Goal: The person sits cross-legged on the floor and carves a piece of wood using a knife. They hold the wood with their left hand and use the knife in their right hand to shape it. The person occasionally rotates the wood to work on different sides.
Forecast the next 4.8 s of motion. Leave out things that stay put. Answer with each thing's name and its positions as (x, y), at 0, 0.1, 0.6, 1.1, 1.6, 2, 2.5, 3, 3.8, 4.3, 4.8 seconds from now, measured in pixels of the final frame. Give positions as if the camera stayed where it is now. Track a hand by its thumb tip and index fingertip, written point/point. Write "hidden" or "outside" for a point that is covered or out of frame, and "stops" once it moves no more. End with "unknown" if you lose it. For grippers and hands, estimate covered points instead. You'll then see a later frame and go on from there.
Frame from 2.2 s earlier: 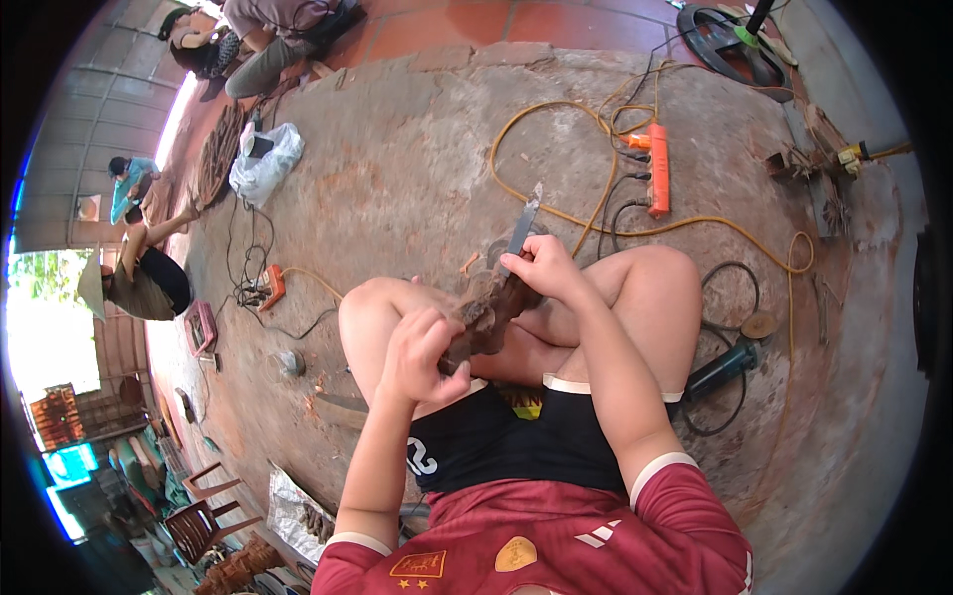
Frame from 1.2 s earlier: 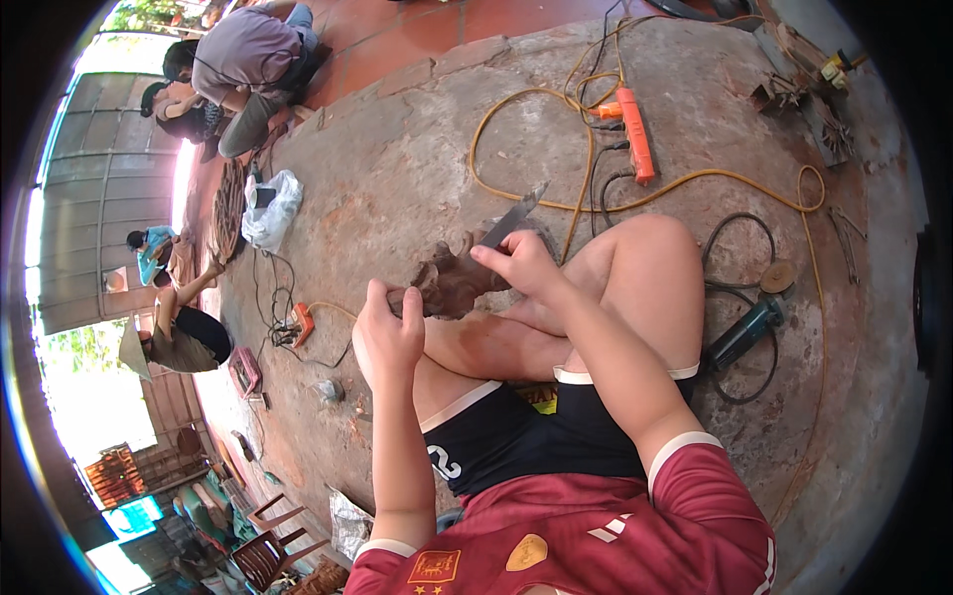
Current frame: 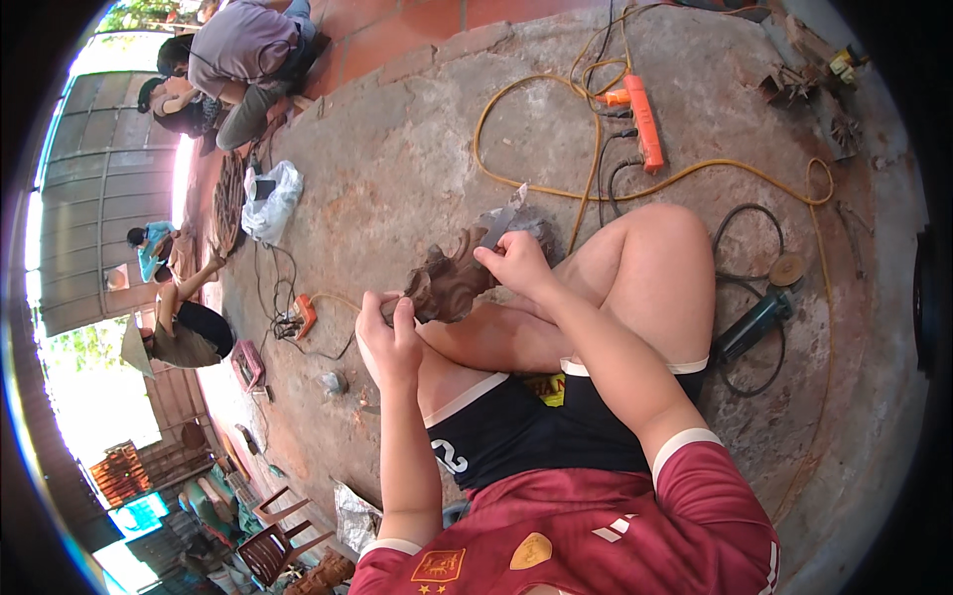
steel carving knife: (503, 220) (480, 237) (464, 250) (464, 251) (463, 269) (463, 257) (466, 273) (474, 273) (475, 265) (471, 272) (474, 262)
left hand: (402, 301)/(398, 302) (399, 302)/(396, 303) (395, 298)/(395, 299) (389, 300)/(390, 301) (378, 307)/(381, 307) (381, 313)/(387, 316) stops
right hand: (470, 250)/(484, 261) (453, 264)/(467, 274) (432, 275)/(443, 289) (434, 272)/(444, 289) (428, 285)/(435, 303) (433, 272)/(437, 272) (432, 298)/(424, 287) (425, 287)/(427, 285) (431, 277)/(432, 276) (424, 295)/(425, 295) (432, 282)/(431, 283)

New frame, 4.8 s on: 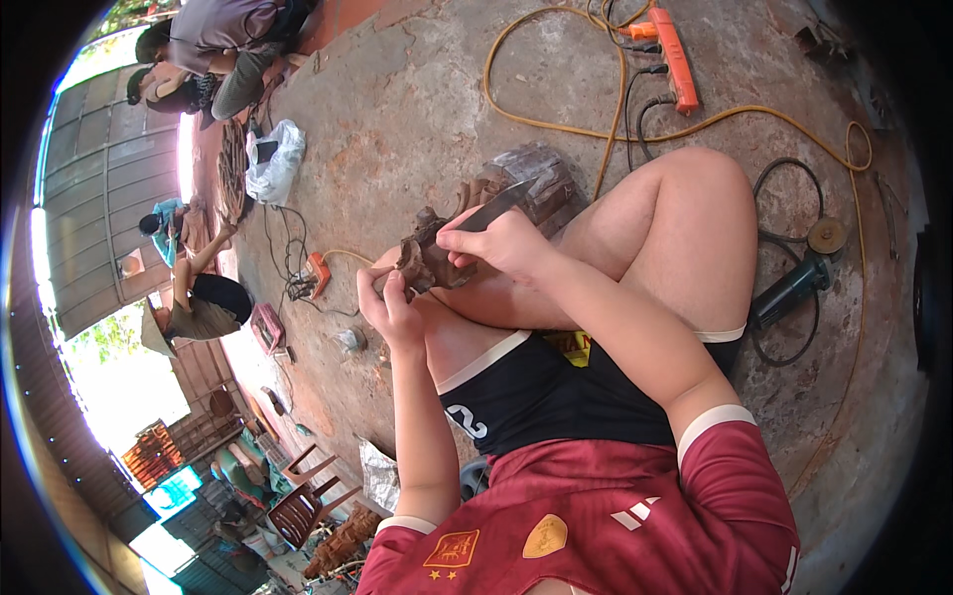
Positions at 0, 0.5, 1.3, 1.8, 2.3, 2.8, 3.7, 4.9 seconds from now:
carved wooden figure: (465, 223) (465, 230) (461, 219) (464, 221) (466, 224) (463, 234) (491, 247) (475, 234)
steel carving knife: (490, 211) (497, 202) (490, 222) (497, 209) (498, 208) (519, 184) (505, 186) (543, 176)
left hand: (392, 274)/(398, 275) (383, 272)/(399, 268) (391, 259)/(405, 258) (410, 254)/(421, 256) (413, 253)/(423, 257) (404, 258)/(414, 262) (452, 264)/(452, 262) (408, 279)/(421, 275)
right hand: (442, 236)/(442, 237) (444, 238)/(444, 234) (443, 248)/(449, 240) (456, 237)/(461, 236) (461, 239)/(462, 232) (471, 213)/(474, 208) (482, 226)/(487, 225) (511, 198)/(521, 208)

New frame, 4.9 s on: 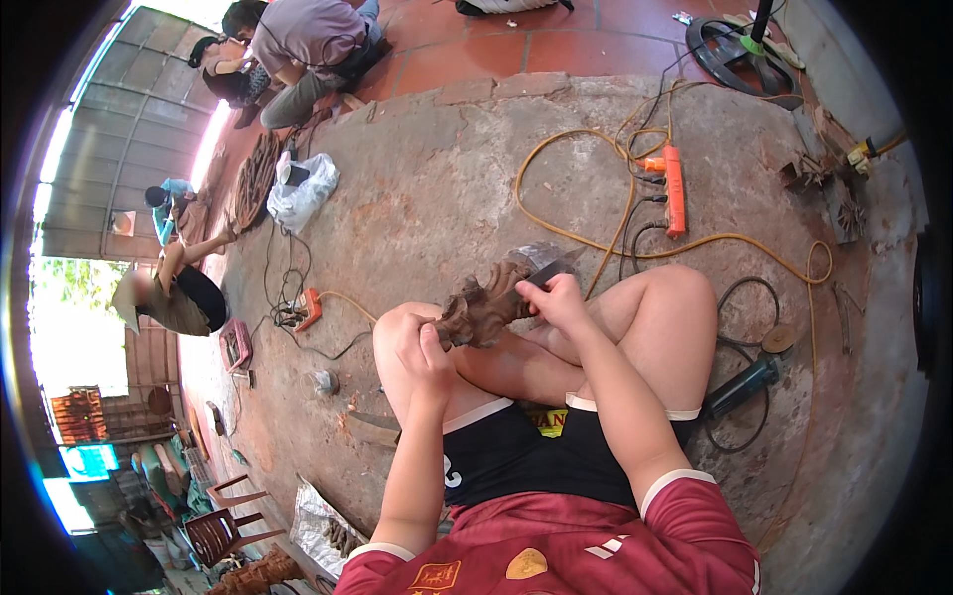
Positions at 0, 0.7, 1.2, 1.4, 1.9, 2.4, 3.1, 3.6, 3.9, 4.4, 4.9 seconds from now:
carved wooden figure: (491, 303) (489, 296) (474, 291) (471, 291) (471, 288) (497, 293) (505, 279) (499, 287) (499, 290) (500, 301) (499, 314)
steel carving knife: (551, 271) (561, 264) (565, 265) (559, 268) (555, 258) (574, 253) (594, 239) (567, 258) (552, 267) (541, 266) (548, 258)
left hand: (427, 327)/(435, 328) (412, 317)/(419, 318) (390, 307)/(400, 313) (388, 307)/(401, 314) (390, 299)/(397, 306) (449, 324)/(433, 316) (480, 284)/(454, 286) (482, 305)/(464, 304) (480, 314)/(461, 319) (493, 333)/(472, 338) (489, 359)/(469, 368)
right hand: (521, 283)/(526, 294) (532, 269)/(541, 284) (532, 266)/(538, 276) (531, 269)/(540, 278) (529, 263)/(542, 274) (545, 256)/(554, 269) (559, 238)/(561, 248) (530, 269)/(532, 277) (513, 290)/(519, 295) (517, 294)/(527, 294) (522, 284)/(529, 287)

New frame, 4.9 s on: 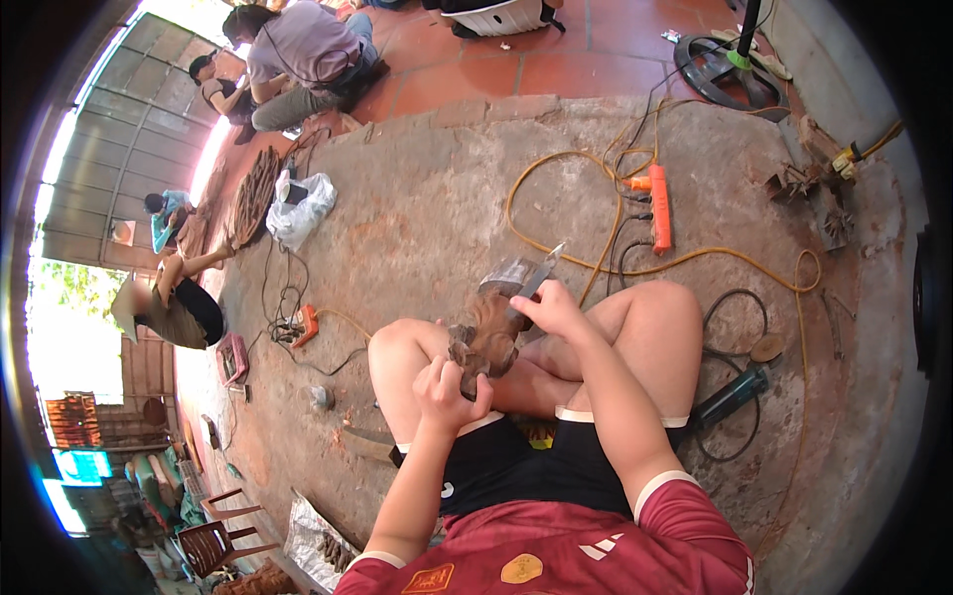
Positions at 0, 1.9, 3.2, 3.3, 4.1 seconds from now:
steel carving knife: (536, 277) (524, 286) (516, 279) (521, 275) (506, 283)
left hand: (479, 373)/(459, 382) (482, 388)/(460, 399) stops
right hand: (511, 302)/(518, 305) (511, 300)/(528, 299) (503, 302)/(513, 303) (508, 290)/(518, 292) (493, 312)/(504, 314)

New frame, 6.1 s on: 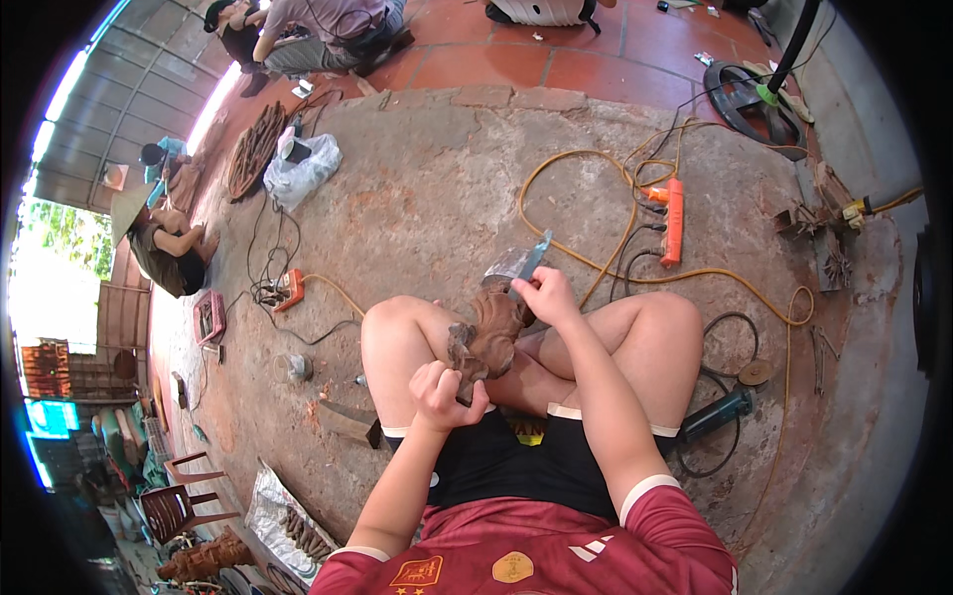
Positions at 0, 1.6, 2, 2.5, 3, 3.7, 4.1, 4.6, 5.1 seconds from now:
steel carving knife: (532, 262) (527, 265) (527, 267) (531, 261) (516, 272) (536, 261) (528, 265) (564, 250) (598, 275)
right hand: (506, 290)/(516, 294) (509, 284)/(518, 290) (507, 289)/(514, 295) (510, 280)/(522, 287) (499, 300)/(501, 304) (514, 283)/(520, 286) (509, 286)/(521, 293) (545, 256)/(539, 263) (573, 276)/(563, 265)

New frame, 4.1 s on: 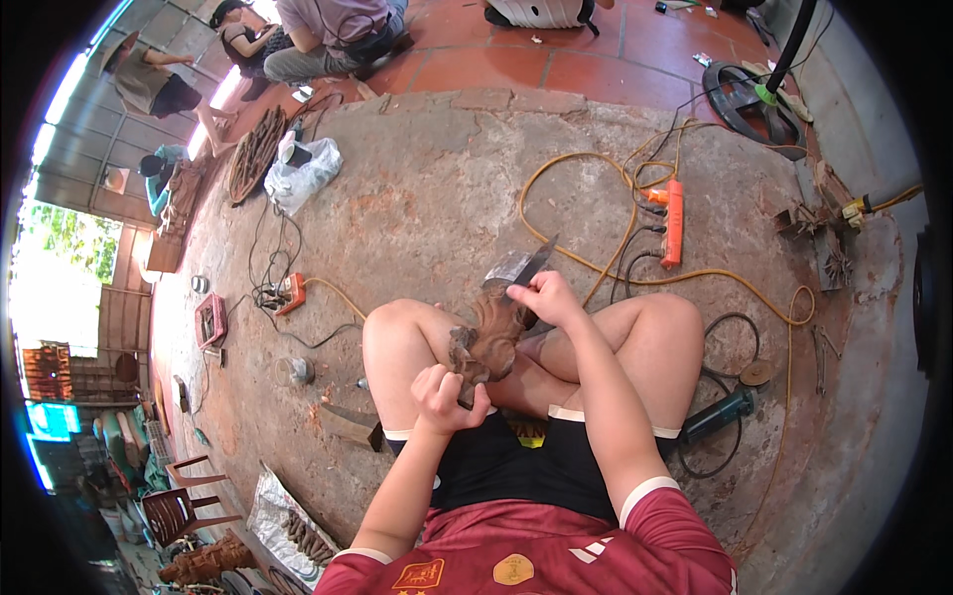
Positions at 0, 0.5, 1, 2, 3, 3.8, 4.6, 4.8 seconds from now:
carved wooden figure: (493, 330) (497, 324) (496, 325) hidden (493, 327) (491, 325) (506, 304) (498, 302)
steel carving knife: (532, 266) (568, 251) (602, 277) (567, 282) (528, 280) (544, 266) (564, 259) (560, 259)
right hand: (513, 287)/(525, 295) (549, 257)/(543, 264) (577, 278)/(567, 267) (537, 294)/(528, 282) (508, 294)/(510, 298) (520, 284)/(531, 288) (540, 267)/(549, 275) (532, 273)/(537, 280)

